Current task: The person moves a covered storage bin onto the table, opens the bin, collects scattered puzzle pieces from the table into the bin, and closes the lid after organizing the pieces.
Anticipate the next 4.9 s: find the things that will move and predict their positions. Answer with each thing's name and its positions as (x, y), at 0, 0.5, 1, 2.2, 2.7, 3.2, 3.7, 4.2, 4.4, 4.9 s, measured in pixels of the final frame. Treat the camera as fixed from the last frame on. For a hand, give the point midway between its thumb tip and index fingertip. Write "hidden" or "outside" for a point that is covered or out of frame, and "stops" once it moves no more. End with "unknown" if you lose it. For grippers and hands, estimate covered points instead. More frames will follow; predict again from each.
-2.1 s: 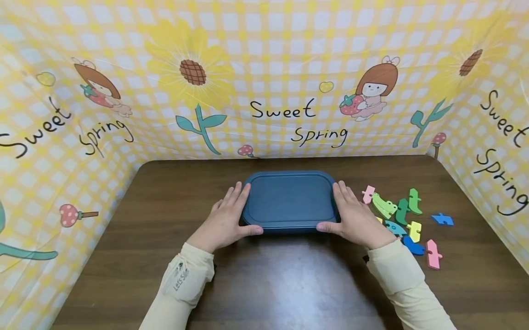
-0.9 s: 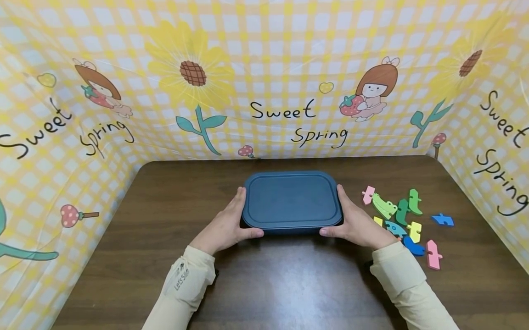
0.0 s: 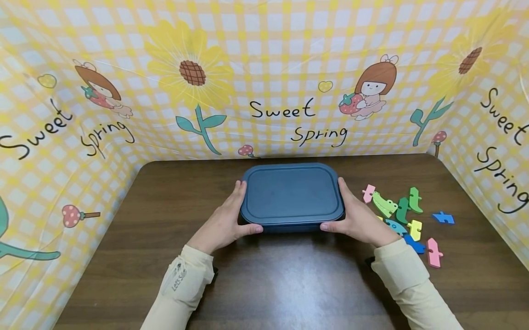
dark blue bin lid: (292, 193) (286, 190) (273, 188) (228, 190) (207, 191) (190, 195) (173, 202) (173, 205) (173, 205) (177, 209)
left hand: (246, 202) (238, 199) (226, 199) (179, 204) (162, 206) (142, 200) (122, 198) (123, 200) (124, 201) (134, 207)
right hand: (320, 199) (314, 193) (304, 192) (260, 192) (241, 195) (220, 200) (203, 211) stops

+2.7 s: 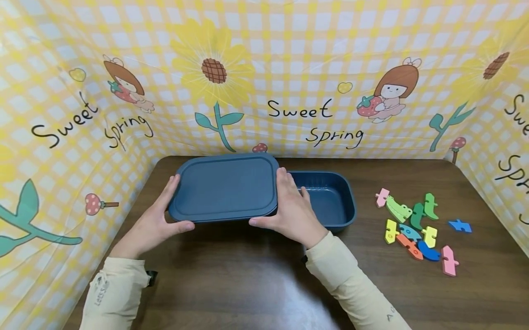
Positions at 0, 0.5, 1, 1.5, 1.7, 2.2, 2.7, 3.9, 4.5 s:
dark blue bin lid: (224, 187) (207, 190) (191, 196) (190, 199) (191, 199) (193, 204) (202, 210) stops
left hand: (179, 199) (161, 193) (142, 190) (143, 192) (144, 193) (152, 199) (167, 214) (184, 199) (246, 193)
right hand: (256, 192) (236, 196) (219, 206) (216, 207) (215, 207) (216, 209) (224, 214) (220, 201) (302, 185)

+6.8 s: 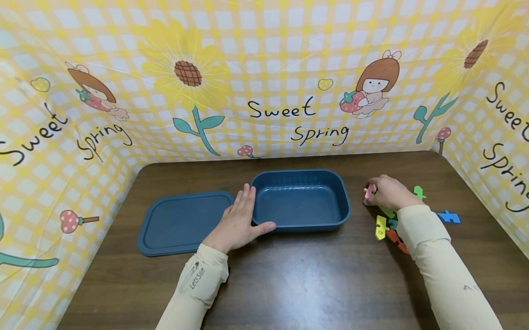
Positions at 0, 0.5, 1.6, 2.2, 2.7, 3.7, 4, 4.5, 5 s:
green puzzle piece: (419, 192) (419, 192) (419, 192) (422, 197) (425, 197) (427, 192) (430, 192) (430, 189) (419, 179)
right hand: (355, 193) (354, 190) (409, 195) (415, 209) (415, 207) (416, 193) (417, 192) (417, 188) (405, 179)

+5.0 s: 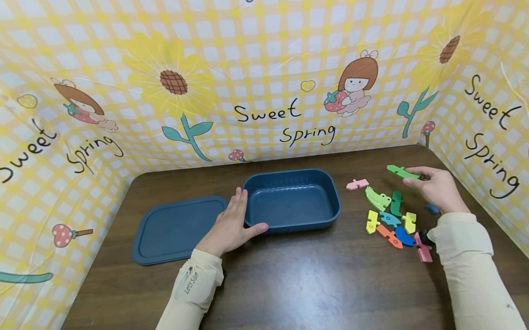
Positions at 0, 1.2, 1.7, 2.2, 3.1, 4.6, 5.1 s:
green puzzle piece: (403, 172) (346, 159) (323, 156) (294, 158) (266, 183) (267, 196) (267, 196)
right hand: (392, 174) (340, 161) (316, 158) (289, 161) (260, 184) (259, 184) (284, 158)

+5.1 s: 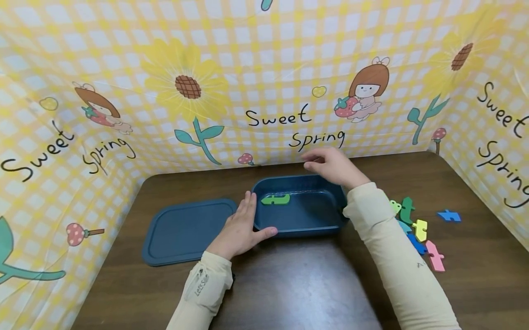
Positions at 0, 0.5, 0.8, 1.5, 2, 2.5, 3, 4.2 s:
light pink puzzle piece: (365, 190) (365, 190) (365, 190) (365, 191) (363, 192) (359, 182) (352, 169) (319, 166)
right hand: (293, 162) (335, 159) (353, 167) (357, 187) (356, 192) (354, 184) (346, 173) (316, 170)

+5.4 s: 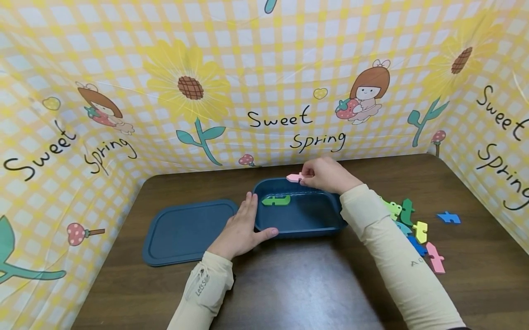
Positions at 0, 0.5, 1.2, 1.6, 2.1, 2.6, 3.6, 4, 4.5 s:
light pink puzzle piece: (296, 178) (294, 184) (297, 194) (301, 198) (300, 198) (305, 198) stops
right hand: (292, 180) (291, 185) (295, 195) (296, 199) (295, 197) (296, 186) (337, 172) (363, 178) (391, 198)

